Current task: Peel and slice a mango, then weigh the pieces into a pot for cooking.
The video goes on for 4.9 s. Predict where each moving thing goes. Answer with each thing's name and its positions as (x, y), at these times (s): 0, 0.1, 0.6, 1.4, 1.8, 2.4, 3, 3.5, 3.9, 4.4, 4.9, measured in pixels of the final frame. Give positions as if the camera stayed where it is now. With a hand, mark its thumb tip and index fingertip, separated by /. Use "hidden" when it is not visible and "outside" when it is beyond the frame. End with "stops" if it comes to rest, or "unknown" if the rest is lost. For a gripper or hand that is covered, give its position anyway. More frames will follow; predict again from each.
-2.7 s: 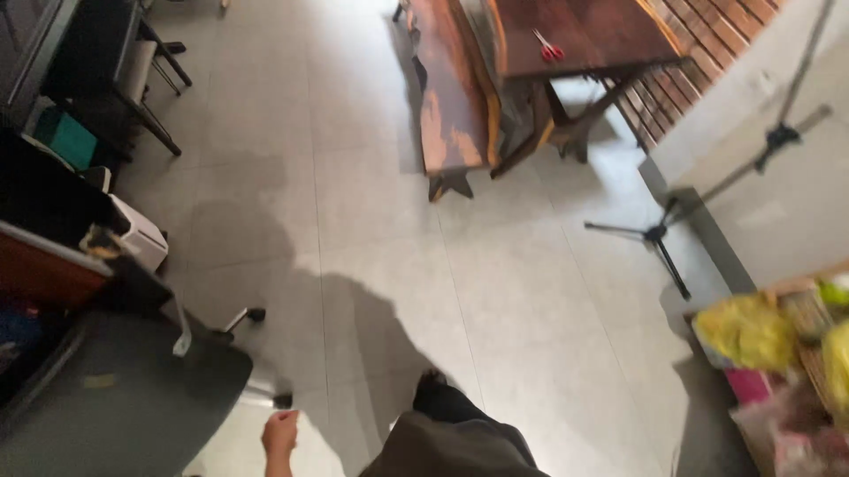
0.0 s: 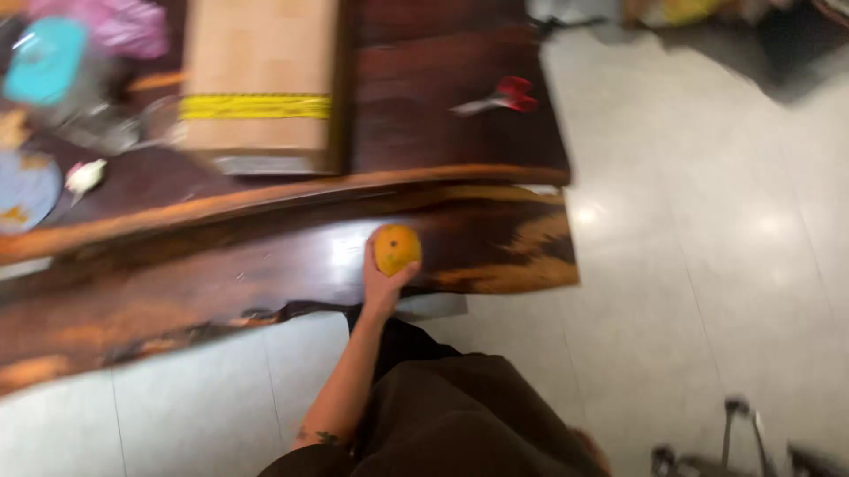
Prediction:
yellow mango: (395, 248) (521, 274) (824, 344) outside outside outside outside outside outside outside outside
left hand: (420, 267)/(387, 231) (536, 297)/(515, 255) (828, 368)/(828, 328) outside outside outside outside outside outside outside outside
right hand: (591, 444)/(582, 429) (616, 445)/(615, 434) (834, 366)/(847, 342) outside outside outside outside outside outside outside outside

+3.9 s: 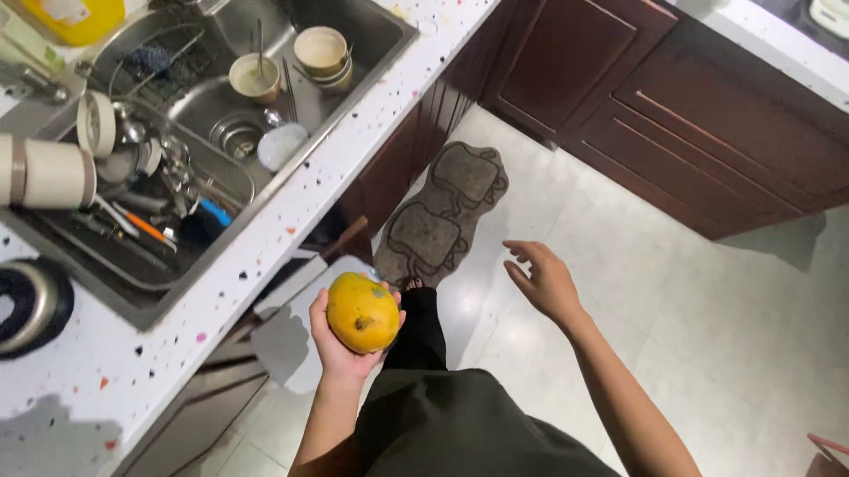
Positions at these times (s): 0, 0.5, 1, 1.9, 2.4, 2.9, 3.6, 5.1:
yellow mango: (362, 313) (378, 121) (376, 47) (318, 4) outside outside outside (314, 0)
left hand: (322, 283)/(362, 271) (337, 95)/(367, 100) (340, 43)/(357, 42) outside/(298, 5) outside outside outside outside/(292, 4)
right hand: (508, 262)/(508, 241) (519, 25)/(516, 15) outside outside outside (328, 7)/outside outside (423, 23)/(424, 0)

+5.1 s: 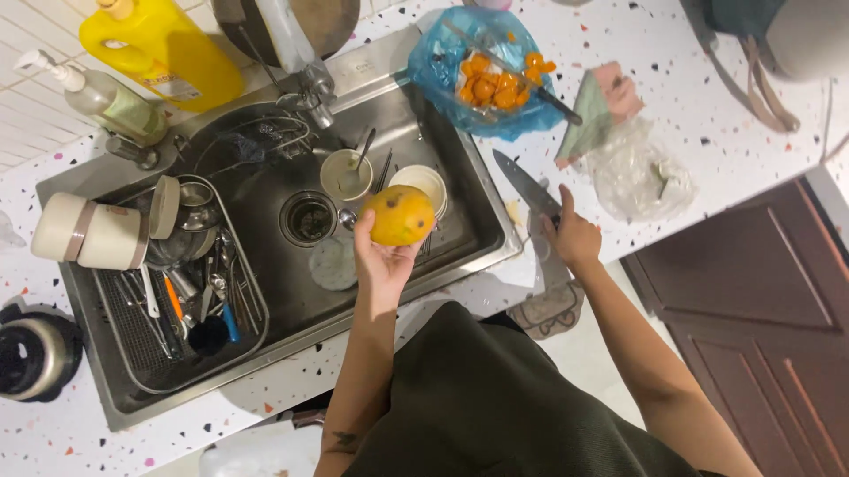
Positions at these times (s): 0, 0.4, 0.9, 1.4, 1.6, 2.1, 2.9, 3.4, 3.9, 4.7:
yellow mango: (399, 216) (415, 188) (416, 173) (429, 172) (430, 174) (435, 173) (434, 170) (438, 173) (446, 163) (451, 187)
long narrow knife with black handle: (515, 74) (505, 58) (550, 35) (424, 188) (421, 199) (405, 172) (414, 145) (424, 115) (443, 82) (488, 27)
round mango end slice: hidden hidden hidden hidden hidden hidden hidden hidden (465, 130) (495, 39)
left hand: (361, 203)/(380, 196) (372, 173)/(388, 178) (372, 170)/(398, 158) (382, 150)/(410, 160) (382, 156)/(410, 164) (392, 159)/(421, 164) (393, 155)/(418, 167) (400, 151)/(427, 169) (409, 140)/(439, 156) (420, 155)/(450, 153)
right hand: (544, 218)/(562, 190) (551, 103)/(546, 77) (585, 91)/(577, 68) (480, 235)/(474, 203) (478, 237)/(473, 204) (465, 215)/(463, 180) (469, 200)/(471, 161) (472, 179)/(469, 133) (489, 157)/(475, 127) (505, 70)/(497, 72)

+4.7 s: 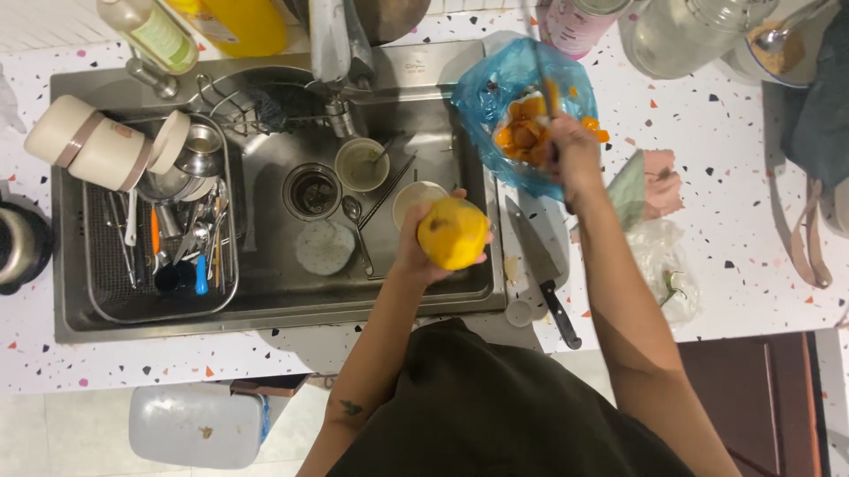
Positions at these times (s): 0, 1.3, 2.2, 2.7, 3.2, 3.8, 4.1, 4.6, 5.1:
yellow mango: (452, 233) (446, 247) (424, 257) (424, 255) (430, 257) (430, 250) (429, 249) (433, 254) (426, 249)
chef's knife with holes in the blade: (543, 272) (552, 271) (408, 328) (409, 331) (416, 333) (416, 328) (414, 321) (406, 318) (400, 309)
long narrow knife with black handle: (548, 87) (551, 135) stops
round mango end slice: (553, 98) (521, 126) stops
left hand: (432, 192)/(465, 197) (415, 203)/(440, 212) (392, 221)/(414, 209) (398, 225)/(414, 204) (401, 230)/(414, 205) (404, 223)/(417, 197) (403, 227)/(419, 197) (404, 241)/(424, 204) (400, 238)/(419, 196)
right hand: (555, 125)/(547, 122) (546, 308)/(575, 262) (436, 336)/(434, 286) (432, 333)/(428, 287) (434, 337)/(433, 291) (431, 334)/(434, 288) (431, 331)/(436, 286) (423, 327)/(437, 289) (428, 325)/(438, 280)

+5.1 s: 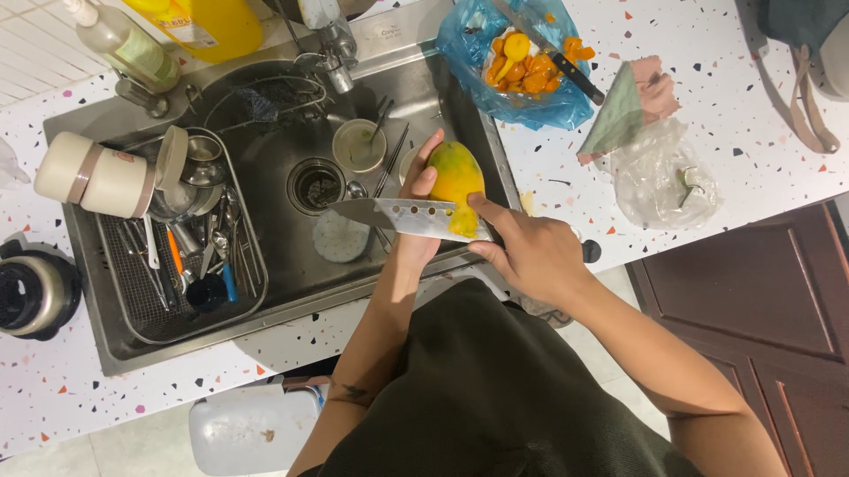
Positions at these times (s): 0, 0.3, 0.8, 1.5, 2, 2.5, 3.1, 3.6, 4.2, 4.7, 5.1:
yellow mango: (454, 179) (447, 182) (440, 188) (443, 191) (447, 202) (440, 206) (435, 195) (436, 193) (480, 157) (511, 93) (509, 76)
chef's knife with holes in the blade: (451, 221) (453, 220) (453, 211) (456, 202) (446, 202) (447, 201) (439, 187) (440, 188) (498, 124) (543, 34) (540, 2)
long strip of mango peel: (464, 220) (457, 220) (452, 220) (458, 212) (464, 214) (458, 214) (448, 204) (450, 201) (505, 152) (544, 78) (538, 54)
left hand: (428, 170)/(434, 132) (426, 168)/(433, 128) (416, 174)/(426, 133) (419, 187)/(437, 140) (440, 195)/(448, 139) (440, 202)/(445, 146) (439, 216)/(426, 167) (445, 224)/(438, 148) (489, 183)/(491, 122) (516, 118)/(516, 67) (520, 98)/(518, 51)
right hand: (476, 245)/(475, 199) (477, 243)/(472, 186) (478, 235)/(467, 183) (482, 229)/(473, 177) (476, 226)/(469, 176) (482, 222)/(468, 180) (468, 211)/(459, 167) (473, 214)/(464, 164) (542, 153)/(524, 109) (572, 40)/(547, 30) (563, 2)/(550, 24)

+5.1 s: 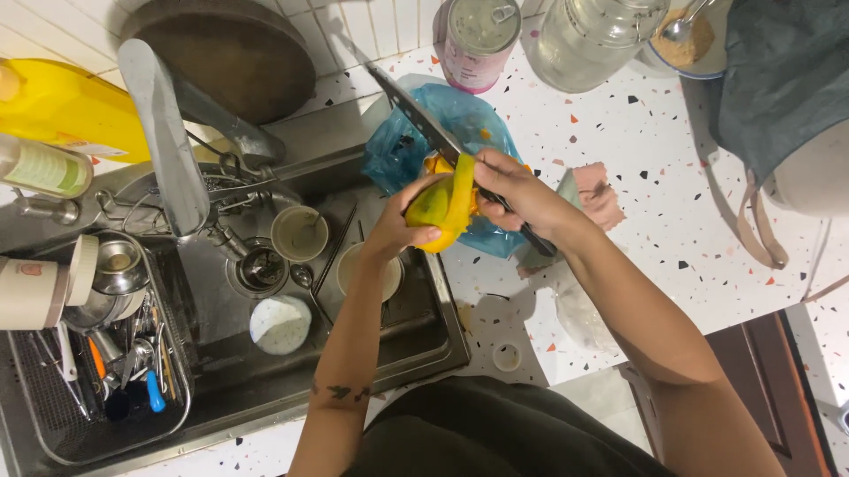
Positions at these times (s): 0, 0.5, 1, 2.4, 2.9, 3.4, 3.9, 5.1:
yellow mango: (432, 212) (412, 233) (407, 225) (418, 251) (422, 257) (407, 258) (421, 268) (426, 277)
chef's knife with holes in the blade: (455, 155) (477, 128) (433, 265) (411, 310) (408, 310) (420, 315) (407, 307) (403, 289)
long strip of mango peel: (460, 196) (450, 167) stops
left hand: (442, 241)/(444, 181) (376, 226)/(422, 205) (367, 211)/(399, 202) (374, 233)/(405, 222) (388, 255)/(395, 209) (395, 258)/(404, 211) (399, 263)/(409, 214) (395, 267)/(398, 214)
right hand: (477, 161)/(469, 174) (490, 163)/(477, 150) (457, 292)/(460, 224) (433, 332)/(435, 290) (433, 333)/(436, 284) (445, 334)/(432, 287) (438, 328)/(442, 273) (435, 320)/(440, 270)

